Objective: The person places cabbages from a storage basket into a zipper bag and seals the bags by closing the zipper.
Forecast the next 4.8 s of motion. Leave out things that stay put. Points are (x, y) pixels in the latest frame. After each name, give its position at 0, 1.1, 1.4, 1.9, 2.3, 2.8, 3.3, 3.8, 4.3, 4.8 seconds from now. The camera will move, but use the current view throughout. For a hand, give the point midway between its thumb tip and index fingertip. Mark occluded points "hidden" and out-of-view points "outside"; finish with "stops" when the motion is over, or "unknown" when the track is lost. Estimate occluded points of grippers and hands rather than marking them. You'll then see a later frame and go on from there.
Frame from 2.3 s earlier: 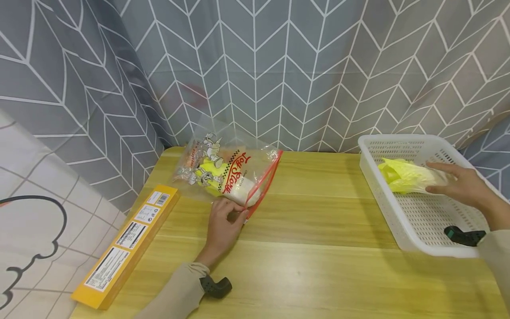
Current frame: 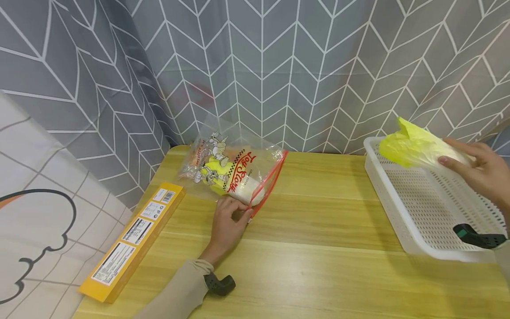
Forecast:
yellow-white napa cabbage: (421, 149) (368, 145) (354, 145) (334, 148) (313, 156) (303, 169) (306, 182) (302, 194) (296, 181) (291, 187)
right hand: (442, 148) (388, 145) (374, 143) (350, 146) (330, 155) (322, 167) (324, 179) (310, 188) (306, 178) (299, 180)

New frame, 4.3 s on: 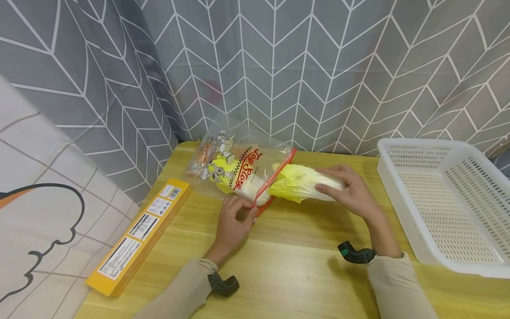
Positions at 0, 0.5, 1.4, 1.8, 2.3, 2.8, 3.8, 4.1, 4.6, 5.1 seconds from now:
yellow-white napa cabbage: (305, 183) (300, 188) (301, 178) (292, 169) (288, 176) (292, 174) (291, 181) (287, 181) (285, 169) (289, 165)
clear Toy Story zipper bag: (239, 164) (238, 162) (238, 163) (233, 157) stops
yellow-white napa cabbage: (239, 180) (239, 179) (238, 179) (233, 177) stops
right hand: (315, 179) (308, 181) (312, 171) (312, 163) (304, 171) (309, 169) (302, 182) (295, 186) (292, 179) (297, 171)

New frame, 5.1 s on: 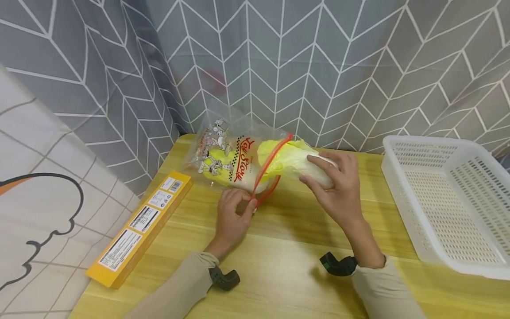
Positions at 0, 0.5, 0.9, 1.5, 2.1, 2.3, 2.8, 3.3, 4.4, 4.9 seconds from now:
yellow-white napa cabbage: (294, 161) (293, 164) (281, 171) (285, 174) (281, 157) (276, 157) (280, 168) (275, 166) (271, 162) (271, 162)
right hand: (302, 168) (303, 167) (288, 181) (297, 181) (296, 173) (292, 175) (291, 177) (288, 178) stops

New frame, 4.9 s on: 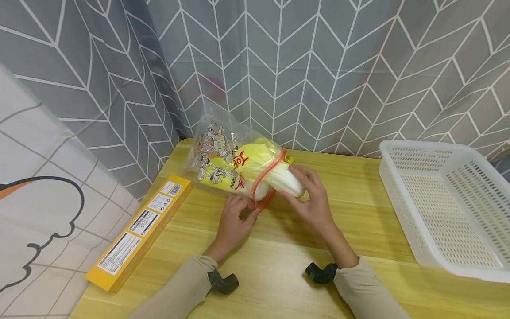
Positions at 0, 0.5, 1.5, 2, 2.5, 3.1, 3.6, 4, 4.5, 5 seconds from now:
yellow-white napa cabbage: (270, 166) (271, 163) (262, 158) (262, 157) (262, 155) (265, 153) (268, 154) stops
clear Toy Story zipper bag: (234, 157) (238, 159) (239, 158) (240, 159) (243, 160) (246, 160) stops
yellow-white napa cabbage: (234, 178) (235, 180) (235, 180) (237, 180) (239, 179) (243, 179) stops
right hand: (284, 181) (284, 176) (282, 174) (283, 174) (284, 172) (285, 174) (290, 173) (294, 173) (296, 179) (314, 182)

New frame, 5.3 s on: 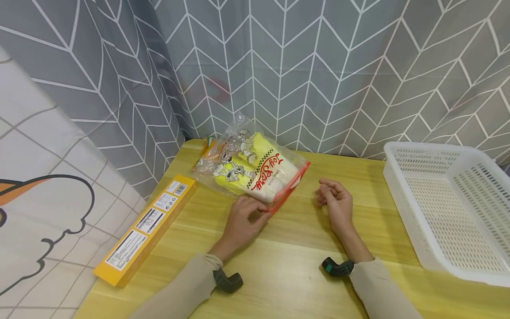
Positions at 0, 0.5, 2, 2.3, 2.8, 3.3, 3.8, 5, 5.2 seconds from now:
yellow-white napa cabbage: (273, 157) (280, 156) (283, 156) (283, 156) (283, 156) (282, 156) (286, 157) (285, 164) (284, 166)
clear Toy Story zipper bag: (253, 165) (260, 167) (266, 172) (266, 172) (265, 172) (266, 172) (273, 174) (290, 185) (291, 187)
yellow-white napa cabbage: (249, 180) (256, 182) (271, 183) (271, 182) (271, 182) (271, 182) (281, 184) (308, 188) (308, 190)
left hand: (268, 215) (282, 214) (296, 215) (283, 207) (262, 193) (260, 191) (263, 189) (296, 222) (306, 232)
right hand: (319, 184) (319, 185) (321, 196) (317, 200) (308, 209) (307, 215) (320, 206) (337, 177) (336, 175)

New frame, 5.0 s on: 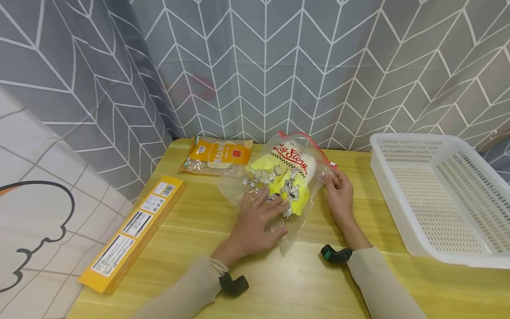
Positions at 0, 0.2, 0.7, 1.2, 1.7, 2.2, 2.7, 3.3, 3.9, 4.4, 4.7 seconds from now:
yellow-white napa cabbage: (273, 160) (272, 162) (272, 163) (275, 165) (278, 177) (273, 191) (270, 192) (262, 205) (258, 183) (257, 193) (256, 195)
clear Toy Story zipper bag: (279, 182) (280, 183) (280, 186) (284, 187) (288, 195) (289, 207) (285, 209) (280, 220) (275, 190) stops
yellow-white napa cabbage: (296, 183) (297, 185) (298, 186) (299, 186) (306, 193) (306, 203) (305, 204) (299, 213) (296, 190) (295, 203) (294, 204)
left hand: (286, 218) (296, 228) (267, 190) (261, 182) (262, 198) (258, 215) (252, 199) (241, 176) (219, 146) (211, 142) (209, 145)
right hand: (326, 171) (324, 169) (322, 169) (322, 168) (322, 171) (314, 175) (314, 177) (308, 181) (334, 153) (343, 152) (341, 151)

